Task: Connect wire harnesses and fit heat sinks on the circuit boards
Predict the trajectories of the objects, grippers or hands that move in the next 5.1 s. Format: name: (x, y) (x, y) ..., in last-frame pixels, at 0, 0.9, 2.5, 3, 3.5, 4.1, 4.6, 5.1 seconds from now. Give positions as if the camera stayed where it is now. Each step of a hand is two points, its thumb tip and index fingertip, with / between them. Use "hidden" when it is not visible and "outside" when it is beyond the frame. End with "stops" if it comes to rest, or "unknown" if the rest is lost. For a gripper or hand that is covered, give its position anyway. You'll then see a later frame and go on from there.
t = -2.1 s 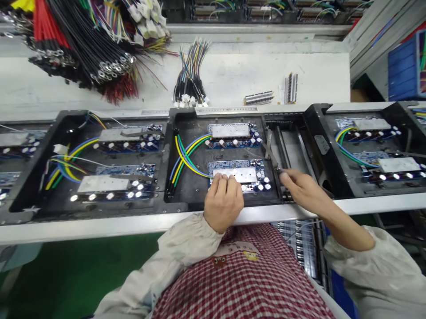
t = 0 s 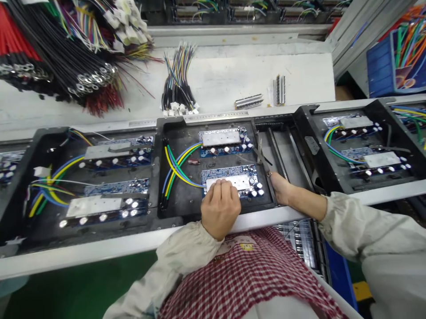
small cylindrical capacitor: (193, 162) (193, 162) (193, 162) (193, 162) (193, 162) (192, 157) (191, 151) (173, 159)
left hand: (232, 187)/(232, 185) (232, 185)/(232, 185) (233, 192)/(229, 183) (233, 191)/(230, 183) (224, 198)/(228, 187) (193, 158)/(198, 157) (190, 149)/(195, 146) (175, 159)/(173, 161)

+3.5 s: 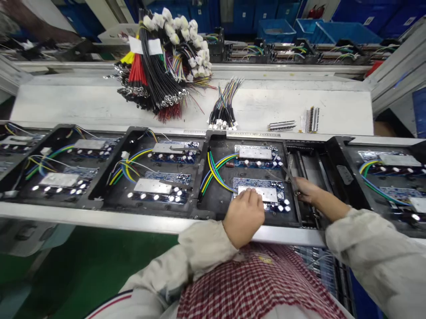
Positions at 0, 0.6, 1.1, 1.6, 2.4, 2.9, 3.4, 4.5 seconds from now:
small cylindrical capacitor: (230, 166) (231, 162) (233, 159) (222, 162) (217, 167) hidden hidden hidden
left hand: (253, 204)/(257, 196) (229, 165)/(232, 165) (233, 157)/(236, 155) (222, 163)/(221, 163) (218, 172)/(213, 167) (221, 217)/(214, 218) (218, 218)/(214, 218) (218, 222)/(214, 219)

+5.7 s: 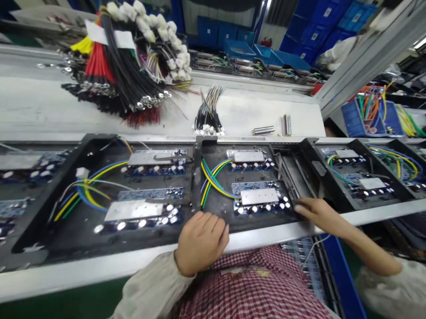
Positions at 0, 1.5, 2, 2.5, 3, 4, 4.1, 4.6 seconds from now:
black-sleeved wire harness with white plug: hidden (165, 106) (227, 151) (211, 142) (194, 132) (201, 130) stops
flat metal hold-down strip: (280, 170) (266, 192) (268, 195) stops
left hand: (228, 225)/(222, 233) (184, 133)/(177, 118) (237, 153)/(228, 150) (223, 143)/(214, 142) (208, 136)/(199, 134) (211, 135)/(205, 131) stops
right hand: (295, 202)/(301, 211) (276, 187)/(265, 185) (260, 169)/(262, 171) (237, 169)/(238, 173) (221, 150)/(223, 150) stops

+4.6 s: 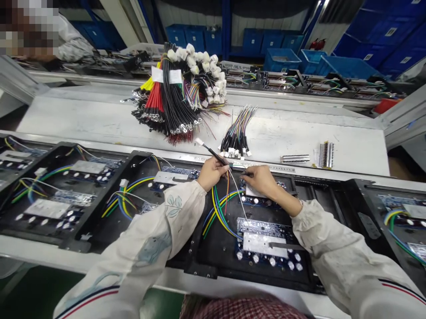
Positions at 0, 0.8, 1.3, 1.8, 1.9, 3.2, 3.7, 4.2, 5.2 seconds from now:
left hand: (232, 167)/(226, 163) (231, 169)/(228, 164) (231, 170)/(228, 164) (230, 169)/(228, 164) (231, 169)/(228, 164) (233, 166)/(229, 162) (233, 167)/(230, 163) (235, 171)/(234, 169) (233, 166)/(231, 164)
right hand: (241, 176)/(242, 176) (243, 176)/(243, 176) (242, 175)/(242, 175) (242, 178)/(245, 179) (242, 180)/(245, 181) (257, 178)/(259, 179) (242, 178)/(243, 177) (244, 175)/(250, 177) (237, 193)/(240, 194)

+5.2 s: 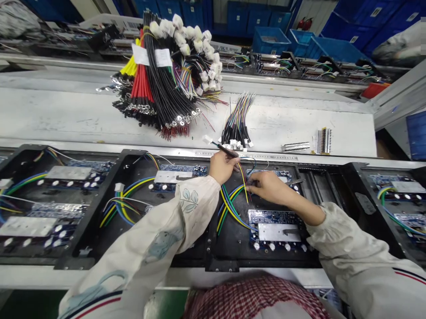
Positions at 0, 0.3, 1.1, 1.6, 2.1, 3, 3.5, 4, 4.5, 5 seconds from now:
black-sleeved wire harness with white plug: (232, 155) (234, 157) (235, 156) (234, 159) (234, 160) (209, 164) stops
black-sleeved wire harness with white plug: hidden hidden hidden hidden hidden (241, 137) (211, 96) (224, 215) (206, 224) (201, 226)
black tray holding two circuit boards: (399, 211) (399, 211) (399, 211) (399, 211) (399, 211) (372, 215) (376, 217) (375, 222) (348, 230) (337, 224)
left hand: (239, 159)/(237, 156) (240, 161)/(239, 159) (239, 161)/(239, 160) (240, 163)/(239, 163) (239, 163)/(239, 163) (245, 137)/(244, 142) (228, 111)/(205, 84) (231, 219)/(227, 213) (221, 228)/(209, 217) (213, 237)/(206, 222)
right hand: (246, 186)/(248, 186) (250, 171)/(251, 170) (250, 178)/(252, 178) (248, 171)/(247, 169) (248, 171)/(247, 169) (339, 210)/(348, 217) (329, 234)/(325, 242) (327, 237)/(322, 238) (285, 231)/(293, 237) (220, 244)/(234, 252)

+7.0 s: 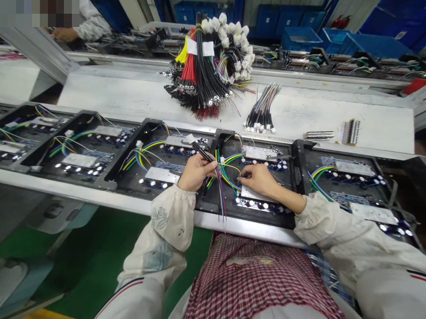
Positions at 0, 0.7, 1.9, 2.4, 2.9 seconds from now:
left hand: (222, 164)/(213, 160) (230, 162)/(223, 159) (230, 160)/(222, 158) (230, 165)/(225, 161) (228, 165)/(225, 162)
right hand: (240, 178)/(239, 178) (238, 176)/(236, 176) (236, 192)/(238, 193) (242, 177)/(240, 176) (241, 178)/(240, 178)

